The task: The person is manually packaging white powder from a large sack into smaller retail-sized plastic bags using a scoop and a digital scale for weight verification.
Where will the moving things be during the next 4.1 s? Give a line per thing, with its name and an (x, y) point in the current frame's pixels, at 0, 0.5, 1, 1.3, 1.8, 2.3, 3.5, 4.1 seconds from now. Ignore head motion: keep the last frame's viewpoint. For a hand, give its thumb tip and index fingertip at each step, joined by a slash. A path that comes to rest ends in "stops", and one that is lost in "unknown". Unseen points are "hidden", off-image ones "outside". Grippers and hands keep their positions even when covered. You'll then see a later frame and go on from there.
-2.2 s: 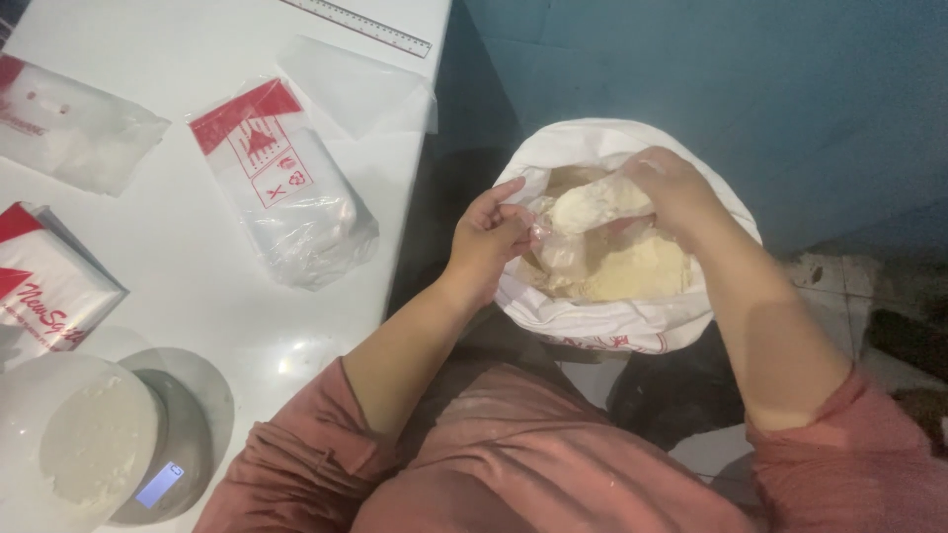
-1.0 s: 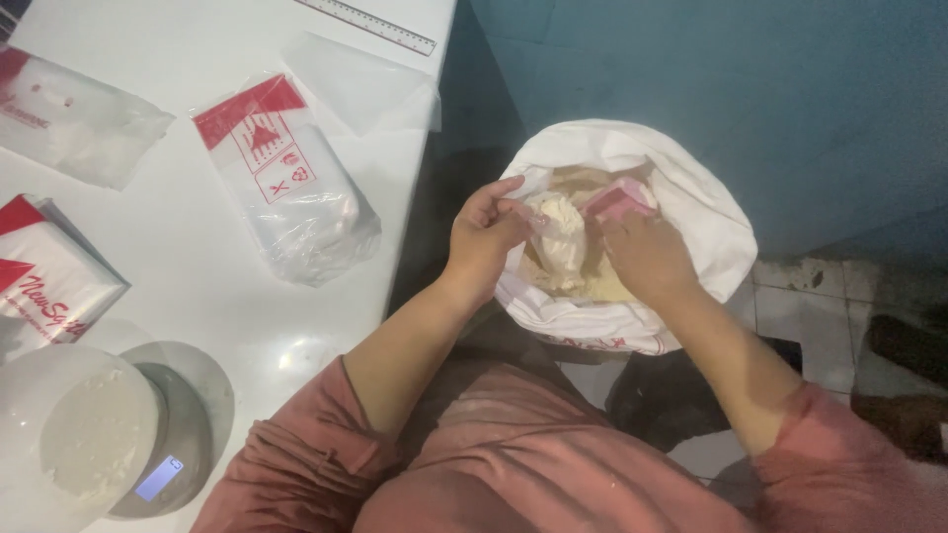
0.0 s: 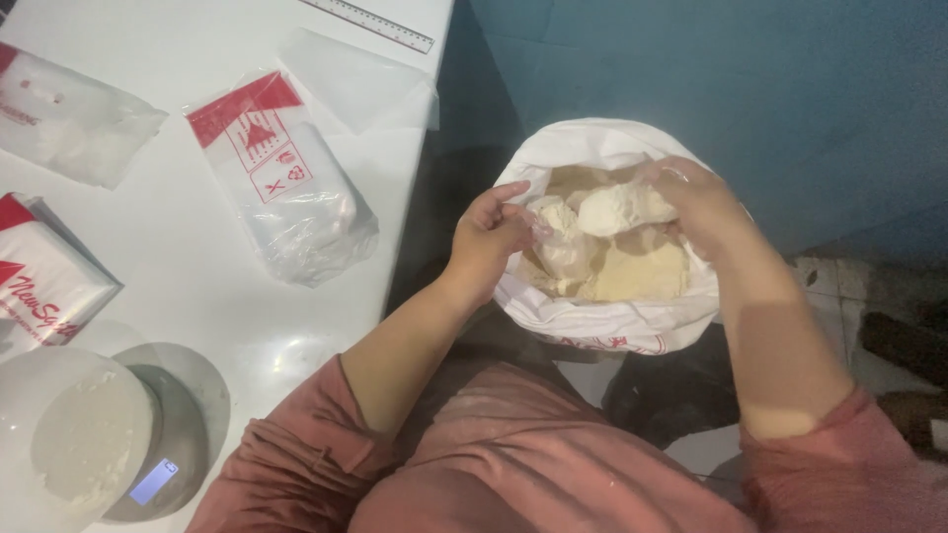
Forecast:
clear plastic bag of white powder: (561, 243) (550, 249) (559, 248) (552, 242) (558, 244) (576, 245) (613, 238) (646, 202)
clear plastic scoop: (625, 207) (561, 204) (618, 262) (614, 283) stops
left hand: (523, 225)/(524, 185) (523, 222)/(514, 173) (518, 220)/(504, 173) (519, 223)/(509, 177) (531, 227)/(523, 179) (534, 228)/(531, 180) (571, 250)/(560, 180) (660, 247)/(618, 173)
right hand: (648, 170)/(647, 165) (568, 213)/(565, 184) (609, 222)/(635, 216) (582, 220)/(575, 231) (570, 222)/(576, 227) (617, 210)/(628, 180) (662, 205)/(633, 203) (704, 167)/(688, 180)

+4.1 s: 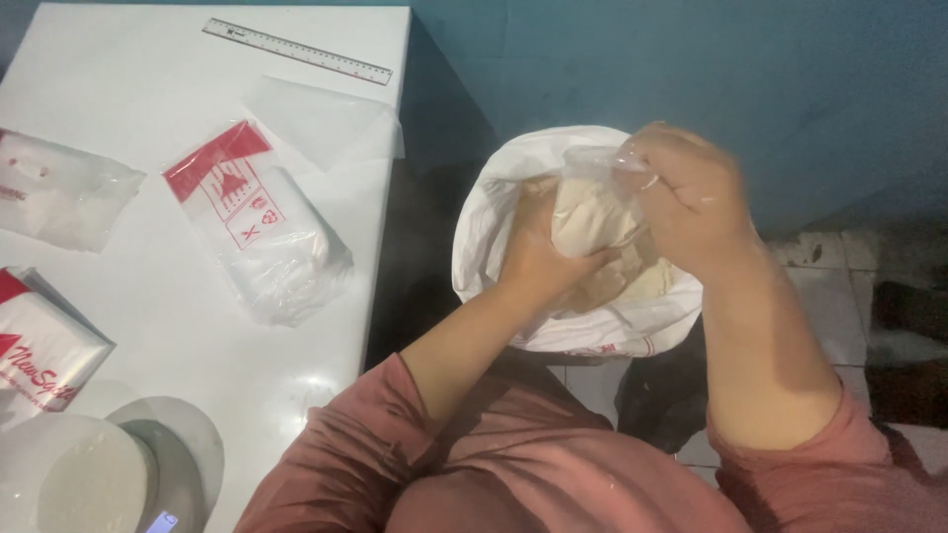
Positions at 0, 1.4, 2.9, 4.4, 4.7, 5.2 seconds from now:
clear plastic bag of white powder: (595, 210) (633, 208) (615, 181) outside outside (7, 513)
left hand: (619, 251)/(571, 182) (539, 218)/(550, 233) (545, 254)/(571, 231) outside outside outside
right hand: (641, 172)/(627, 187) (709, 110)/(712, 108) (678, 101)/(683, 150) outside outside (52, 419)/(62, 408)

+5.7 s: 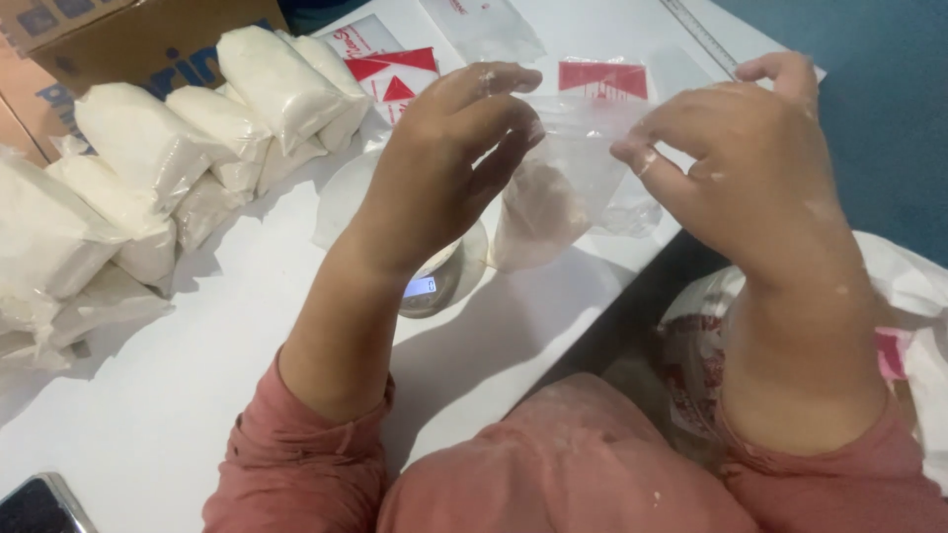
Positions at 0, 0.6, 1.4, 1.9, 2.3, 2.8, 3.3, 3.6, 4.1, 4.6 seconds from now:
clear plastic bag of white powder: (551, 192) (553, 199) (552, 191) (552, 183) (558, 161) (541, 164) (459, 102) (376, 144) (362, 153) (374, 165)
left hand: (528, 124)/(520, 135) (535, 132)/(534, 136) (526, 121)/(541, 141) (549, 140)/(545, 86) (523, 108)/(539, 114) (501, 71)/(529, 69) (321, 12)/(313, 2) (232, 64)/(251, 55) (260, 110)/outside (188, 114)/(231, 48)
right hand: (618, 140)/(639, 161) (626, 165)/(633, 172) (622, 136)/(619, 146) (622, 117)/(624, 134) (649, 128)/(633, 132) (629, 85)/(621, 82) outside/(551, 4) (410, 40)/(468, 65) (378, 92)/(368, 68) (363, 160)/(382, 24)

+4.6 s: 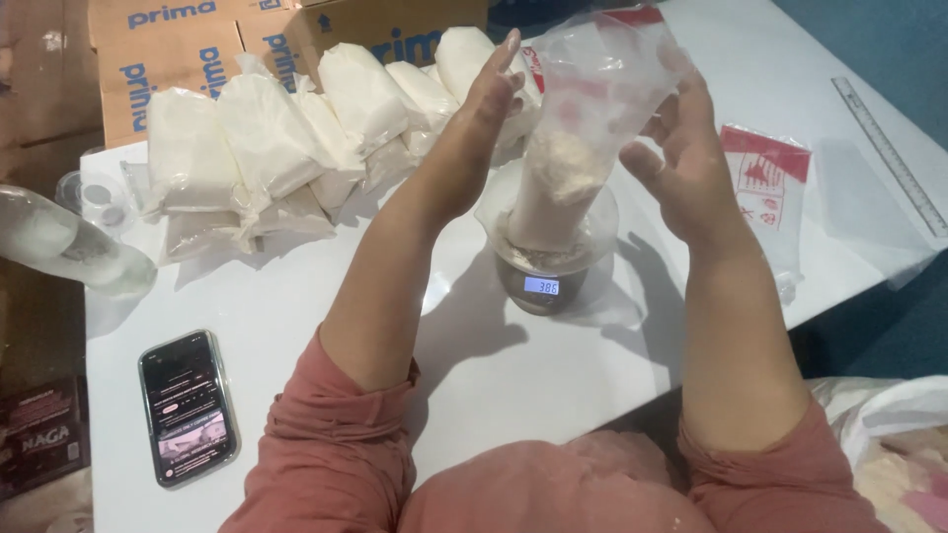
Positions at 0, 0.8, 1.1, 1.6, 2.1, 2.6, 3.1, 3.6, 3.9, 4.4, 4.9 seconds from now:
left hand: (506, 76)/(517, 37) (497, 82)/(524, 36) (505, 109)/(515, 11) (853, 336)/(930, 122) outside outside outside outside outside outside outside
right hand: (629, 149)/(662, 48) (622, 172)/(648, 67) (635, 175)/(670, 57) (838, 260)/outside outside outside (936, 513)/(933, 511) outside outside outside outside/(921, 149)

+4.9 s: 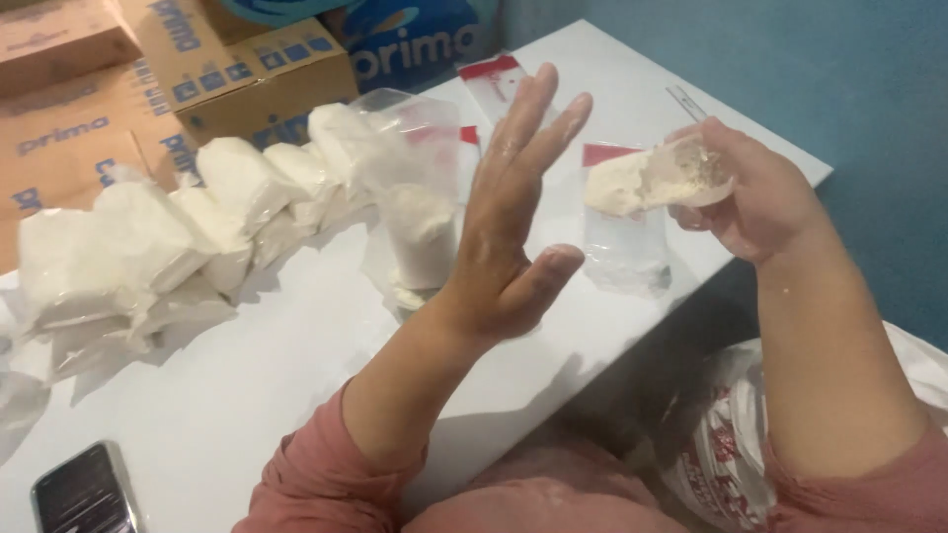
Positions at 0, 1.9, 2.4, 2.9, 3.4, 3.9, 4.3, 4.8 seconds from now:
clear plastic scoop: (659, 178) hidden hidden (365, 113) (365, 136) (375, 116) (392, 75) (387, 80)
left hand: (573, 259)/(574, 121) (272, 143)/(293, 69) (264, 150)/(298, 69) (266, 142)/(311, 71) (282, 125)/(334, 84) (278, 136)/(309, 68) (257, 160)/(295, 58) (250, 164)/(292, 56)

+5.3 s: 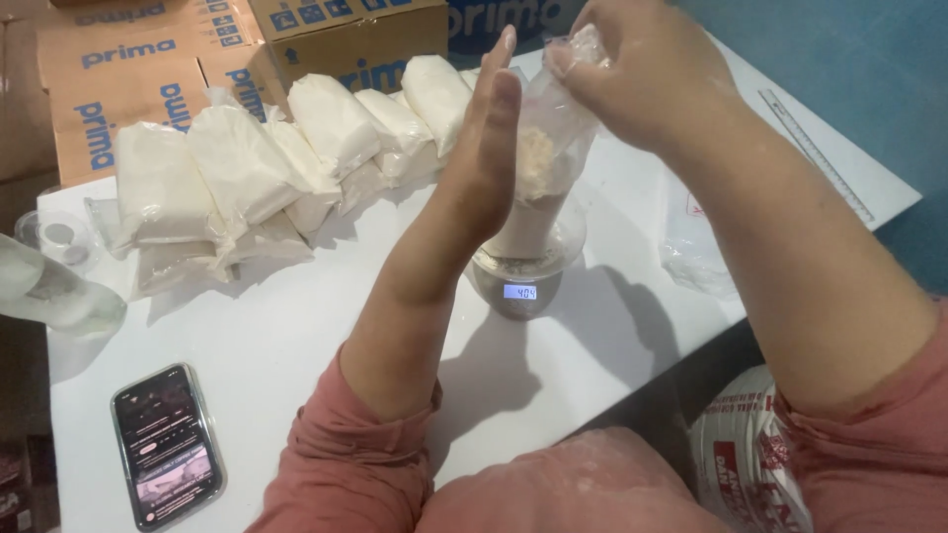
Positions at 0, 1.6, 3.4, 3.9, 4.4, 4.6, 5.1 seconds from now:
clear plastic scoop: (567, 81) (616, 28) (607, 34) (676, 45) (789, 63) (920, 172) outside
left hand: (504, 76)/(508, 31) (507, 118)/outside (576, 97)/outside (588, 99)/outside (782, 186)/(799, 7) (932, 231)/outside outside
right hand: (548, 50)/(567, 41) outside/(696, 14) (894, 18)/(866, 40) unknown

